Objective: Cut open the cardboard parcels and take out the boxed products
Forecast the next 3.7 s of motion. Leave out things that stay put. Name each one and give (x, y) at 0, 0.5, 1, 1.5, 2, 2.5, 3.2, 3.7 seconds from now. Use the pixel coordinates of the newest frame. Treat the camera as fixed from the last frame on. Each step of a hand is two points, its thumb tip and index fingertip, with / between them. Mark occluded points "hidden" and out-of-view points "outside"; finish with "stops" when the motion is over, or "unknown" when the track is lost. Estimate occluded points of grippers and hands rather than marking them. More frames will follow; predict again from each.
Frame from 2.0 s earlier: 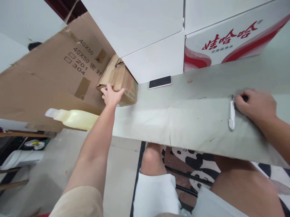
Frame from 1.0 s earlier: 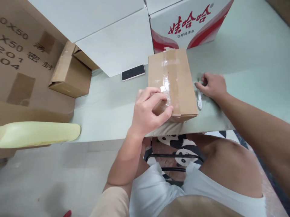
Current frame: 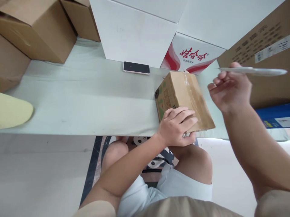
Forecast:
white utility knife: (254, 71) (217, 78) (211, 84) (216, 86) (209, 93) (217, 104) (230, 144) hidden
right hand: (226, 73)/(232, 68) (196, 75)/(195, 73) (191, 79)/(191, 78) (194, 81)/(192, 80) (193, 87)/(192, 85) (196, 96)/(194, 93) (206, 125)/(205, 121) unknown

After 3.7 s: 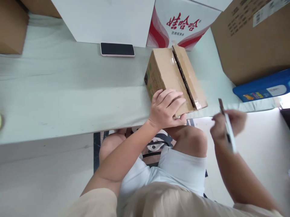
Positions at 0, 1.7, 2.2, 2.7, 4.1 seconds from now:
cardboard parcel with green print: (174, 80) (178, 80) (179, 81) (180, 92) (172, 96)
left hand: (185, 114)/(184, 101) (141, 83)/(136, 66) (141, 74)/(139, 71) (136, 85)/(135, 97) (140, 95)/(152, 97)

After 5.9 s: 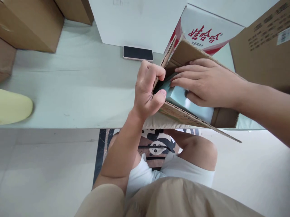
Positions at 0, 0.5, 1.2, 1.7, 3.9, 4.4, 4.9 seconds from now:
cardboard parcel with green print: (197, 89) (199, 93) (205, 102) (207, 106) (211, 81) stops
light blue product box: (188, 96) (192, 92) (203, 99) (214, 90) hidden (247, 210) (164, 123)
left hand: (163, 93)/(165, 81) (173, 94)/(173, 77) (174, 89)/(169, 75) (190, 81)/(186, 70) (191, 93)/(195, 73) (191, 156)/(210, 128) (146, 104)/(150, 93)
right hand: (185, 92)/(168, 89) (216, 96)/(198, 88) (223, 105)/(216, 93) (216, 109)/(210, 98) unknown

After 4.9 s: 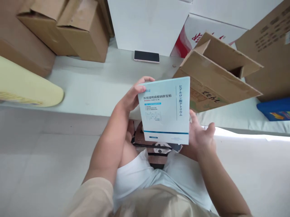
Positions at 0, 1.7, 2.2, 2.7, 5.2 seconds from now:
cardboard parcel with green print: (215, 75) (215, 75) (215, 75) (215, 75) (248, 39)
light blue product box: (165, 111) hidden (240, 59) (234, 51) hidden
left hand: (149, 87)/(153, 82) (161, 80)/(152, 84) (165, 73)/(157, 78) (164, 73)/(155, 79) (162, 69)/(153, 77)

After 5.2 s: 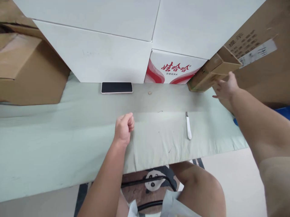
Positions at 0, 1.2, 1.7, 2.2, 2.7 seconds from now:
cardboard parcel with green print: (213, 71) hidden hidden (203, 86) (203, 86)
narrow plain cardboard parcel: (31, 69) (45, 72) (52, 75) (142, 115) (150, 118)
left hand: (133, 115)/(124, 125) (67, 133)/(52, 153) (56, 134)/(44, 157) (30, 131)/(42, 139) (115, 124)/(115, 110)
right hand: (228, 73)/(214, 81) (7, 103)/outside (19, 112)/(10, 87) (153, 135)/(150, 116) (185, 140)/(186, 137)

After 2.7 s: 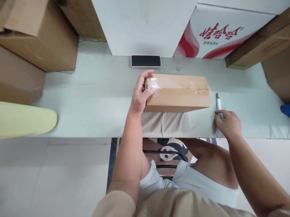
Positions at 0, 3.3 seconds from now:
white utility knife: (219, 106) (225, 91)
narrow plain cardboard parcel: (177, 93) (221, 104)
left hand: (156, 86)/(153, 74) (177, 92)/(160, 95)
right hand: (213, 117)/(214, 115) (225, 103)/(222, 103)

